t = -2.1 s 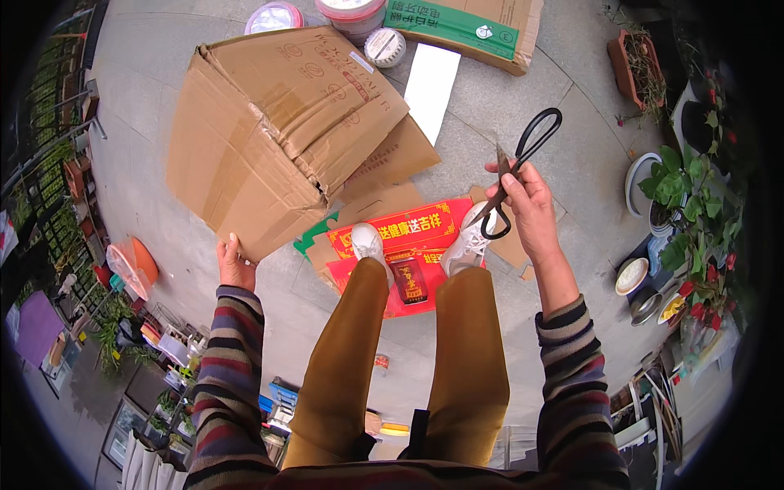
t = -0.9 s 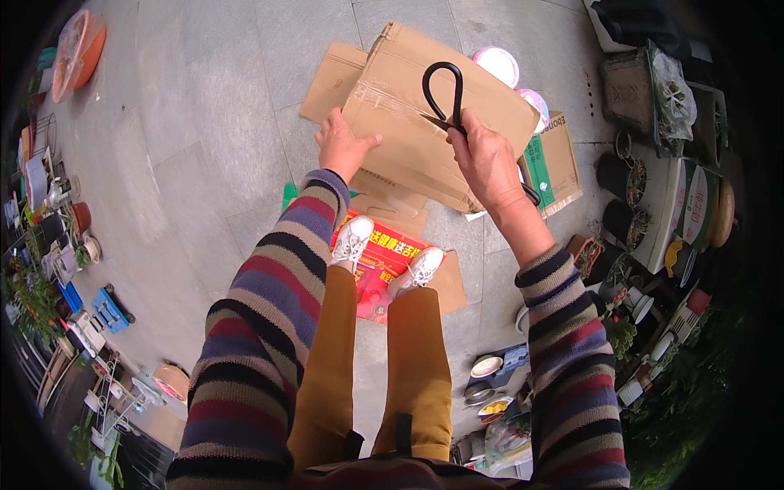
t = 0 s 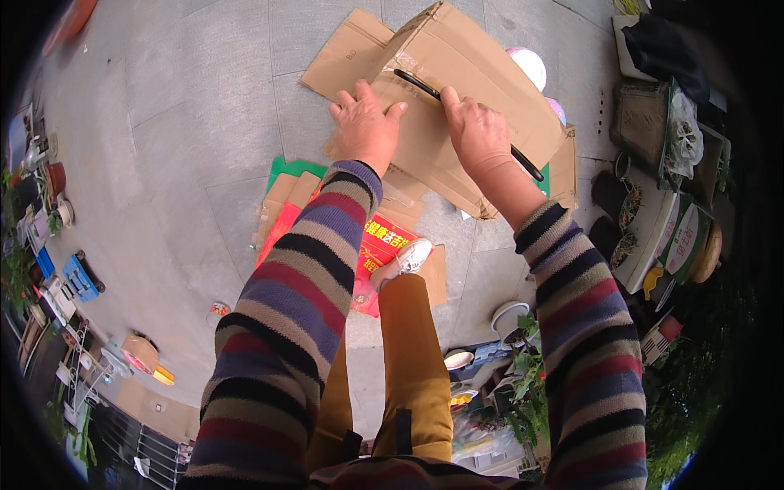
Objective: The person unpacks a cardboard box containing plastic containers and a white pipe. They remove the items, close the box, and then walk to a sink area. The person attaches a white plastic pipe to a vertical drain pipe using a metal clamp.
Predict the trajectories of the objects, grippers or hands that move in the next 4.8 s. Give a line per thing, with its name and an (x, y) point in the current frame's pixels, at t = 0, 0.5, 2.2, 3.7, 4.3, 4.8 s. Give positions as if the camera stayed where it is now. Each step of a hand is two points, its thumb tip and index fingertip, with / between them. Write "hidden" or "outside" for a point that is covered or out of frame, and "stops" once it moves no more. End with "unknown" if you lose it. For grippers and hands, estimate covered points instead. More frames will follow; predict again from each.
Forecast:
large brown Wood Paper cardboard box: (453, 104) (461, 120) (465, 123) (477, 132) (492, 135) (513, 123)
black-handled scissors: (447, 100) (581, 261) (501, 208) (502, 203) (537, 177) (511, 258)
left hand: (406, 110)/(363, 86) (386, 105)/(350, 83) (496, 173)/(495, 166) (479, 156)/(509, 145) (493, 159)/(499, 159) (502, 76)/(540, 70)
right hand: (458, 111)/(458, 107) (582, 268)/(584, 265) (501, 210)/(500, 213) (492, 196)/(494, 199) (539, 164)/(534, 169) (506, 250)/(507, 249)

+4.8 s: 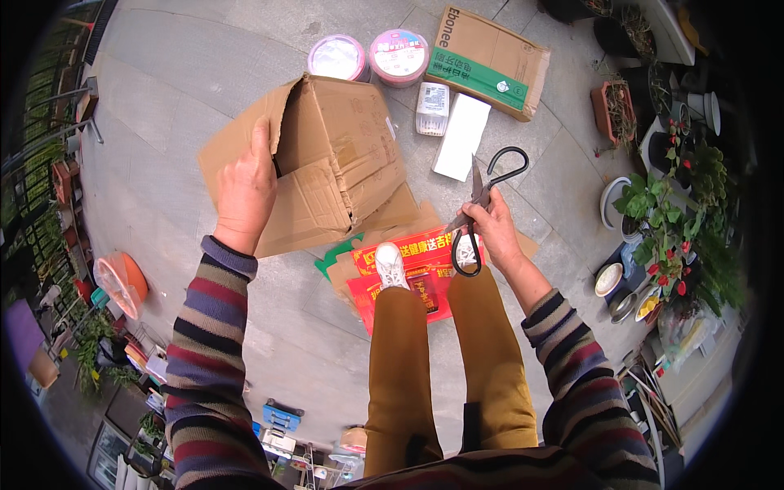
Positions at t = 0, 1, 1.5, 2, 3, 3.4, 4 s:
large brown Wood Paper cardboard box: (306, 159) (287, 200) (267, 189) (262, 175) (267, 178) (271, 175) (269, 190)
black-handled scissors: (480, 202) (419, 214) (310, 226) (311, 181) (314, 157) (315, 154) (367, 189)
left hand: (258, 163)/(261, 124) (204, 265)/(211, 269) (248, 231)/(232, 217) (280, 209)/(268, 191) (292, 207)/(271, 208) (269, 183)/(273, 182) (267, 200)/(269, 199)
right hand: (463, 203)/(470, 198) (405, 226)/(405, 207) (314, 239)/(322, 227) (309, 189)/(317, 177) (314, 167)/(324, 157) (314, 164)/(323, 157) (355, 197)/(358, 186)

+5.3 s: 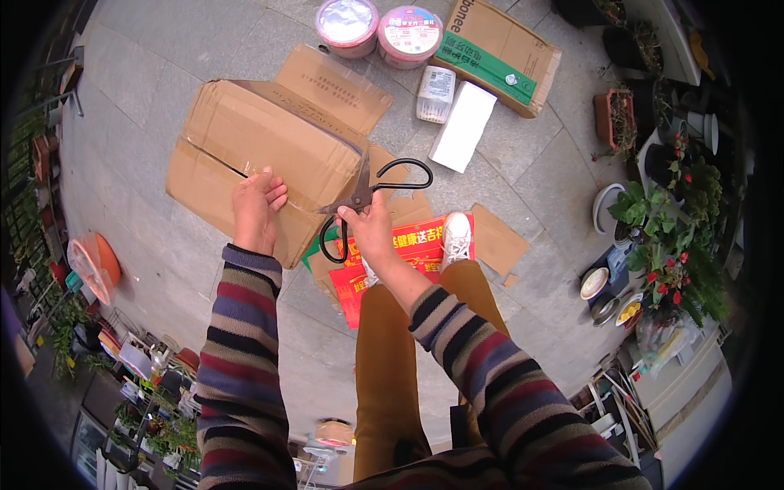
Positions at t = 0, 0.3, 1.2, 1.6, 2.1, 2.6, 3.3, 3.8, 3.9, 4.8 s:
large brown Wood Paper cardboard box: (270, 153) (266, 155) (272, 163) (275, 159) (283, 169) (286, 176) (280, 190) (271, 198) (269, 201) (275, 196)
black-handled scissors: (363, 198) (359, 203) (353, 221) (340, 231) (420, 169) (455, 184) (483, 204) stops
pink plastic tub with pale lid: (347, 24) (347, 24) (347, 24) (347, 24) (347, 24) (347, 24) (347, 24) (348, 44) (345, 45) (347, 17)
left hand: (267, 167)/(266, 174) (259, 167)/(248, 170) (267, 153)/(269, 167) (263, 158)/(267, 165) (250, 178)/(250, 178) (224, 235)/(224, 229) (242, 277)/(239, 265) (257, 278)/(258, 268) stops
right hand: (338, 207)/(350, 195) (337, 212)/(348, 198) (328, 221)/(332, 215) (323, 227)/(319, 224) (399, 166)/(407, 166) (438, 191)/(450, 182) (432, 122)/(422, 107) (374, 37)/(366, 22) (369, 35)/(355, 21) outside

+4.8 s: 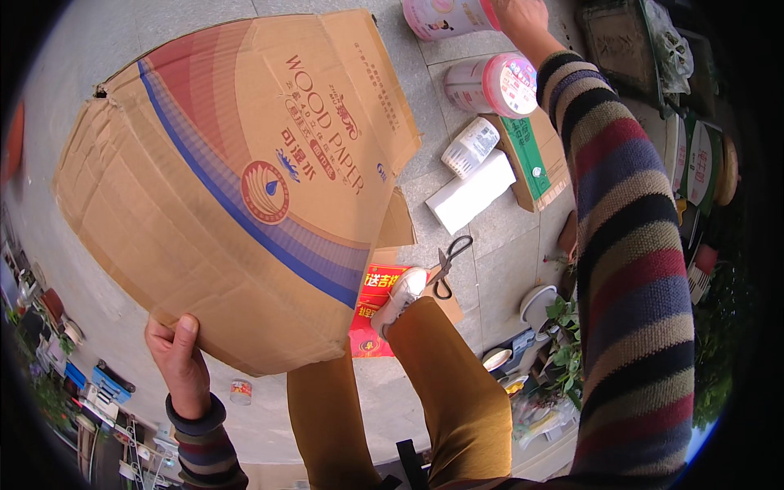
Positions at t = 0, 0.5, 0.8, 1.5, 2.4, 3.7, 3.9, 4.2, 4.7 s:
large brown Wood Paper cardboard box: (245, 190) (242, 196) (230, 206) (258, 175) (303, 170) (276, 267) (299, 283) (299, 269) (293, 290)
pink plastic tub with pale lid: (451, 15) (431, 15) (404, 13) outside stops
left hand: (183, 318)/(182, 291) (190, 320)/(188, 292) (202, 336)/(198, 306) (415, 270)/(388, 223) (170, 385)/(152, 387) (200, 219)/(118, 162) (214, 191)/(152, 98) (240, 188)/(164, 103) (222, 167)/(225, 67)
right hand: (504, 6)/outside outside outside (392, 242)/(438, 137) (539, 103)/(553, 46) (390, 395)/(388, 393) (391, 398)/(390, 395) (386, 393)/(381, 392) (394, 388)/(390, 387)

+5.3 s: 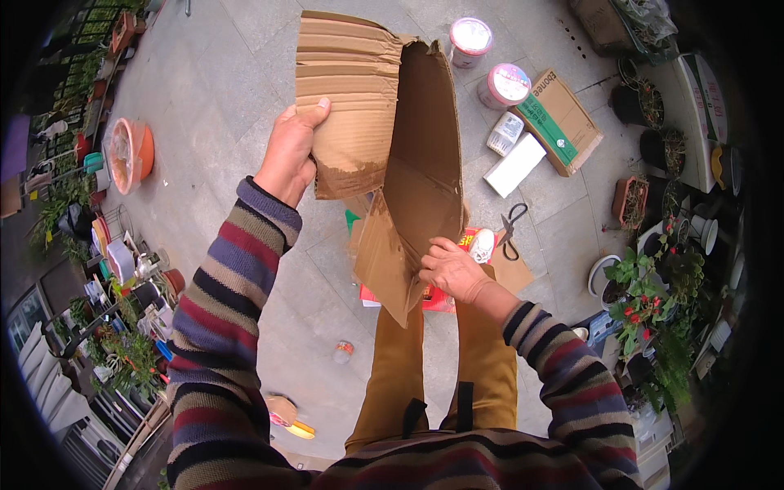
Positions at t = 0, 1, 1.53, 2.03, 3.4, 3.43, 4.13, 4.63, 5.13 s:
large brown Wood Paper cardboard box: (392, 159) (437, 160) (426, 174) (365, 146) (383, 184) (385, 186) (339, 186) (431, 281) (416, 305)
left hand: (328, 95)/(332, 94) (503, 239)/(507, 232) (500, 241)/(505, 230) (377, 198)/(360, 169) (373, 196)/(362, 185) (375, 195)/(364, 183) (362, 241)/(335, 215) (383, 303)/(378, 292) (361, 308)/(360, 293)
right hand: (433, 277)/(432, 279) (477, 173)/(490, 125) (466, 158)/(469, 145) (417, 90)/(419, 86) (390, 168)/(396, 157) (394, 169)/(404, 159) (422, 191)/(419, 186) (480, 292)/(483, 275) (475, 308)/(476, 296)

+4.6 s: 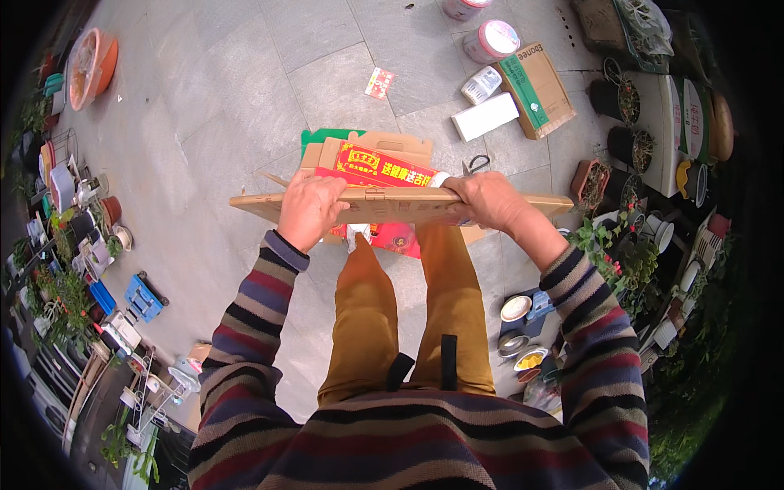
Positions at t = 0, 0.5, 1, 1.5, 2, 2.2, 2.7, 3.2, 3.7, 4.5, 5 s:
large brown Wood Paper cardboard box: (392, 203) (366, 235) (355, 240) (366, 171) (366, 171) (366, 171) (366, 171) (366, 171) (368, 166) (363, 200) (355, 196)
left hand: (345, 206)/(341, 191) (311, 222)/(313, 205) (310, 281)/(303, 268) (313, 336)/(311, 329) (296, 376)/(295, 368) (282, 383)/(281, 377) (309, 383)/(306, 373) (329, 322)/(328, 314) (319, 315)/(318, 308) (323, 312)/(323, 308) (302, 335)/(303, 335)
right hand: (453, 208)/(457, 191) (438, 236)/(439, 225) (413, 226)/(413, 213) (427, 276)/(428, 267) (488, 357)/(488, 349) (478, 355)/(478, 348) (465, 335)/(465, 326) (422, 203)/(424, 193) (386, 102)/(400, 79) (369, 235)/(365, 222) (395, 231)/(390, 223)

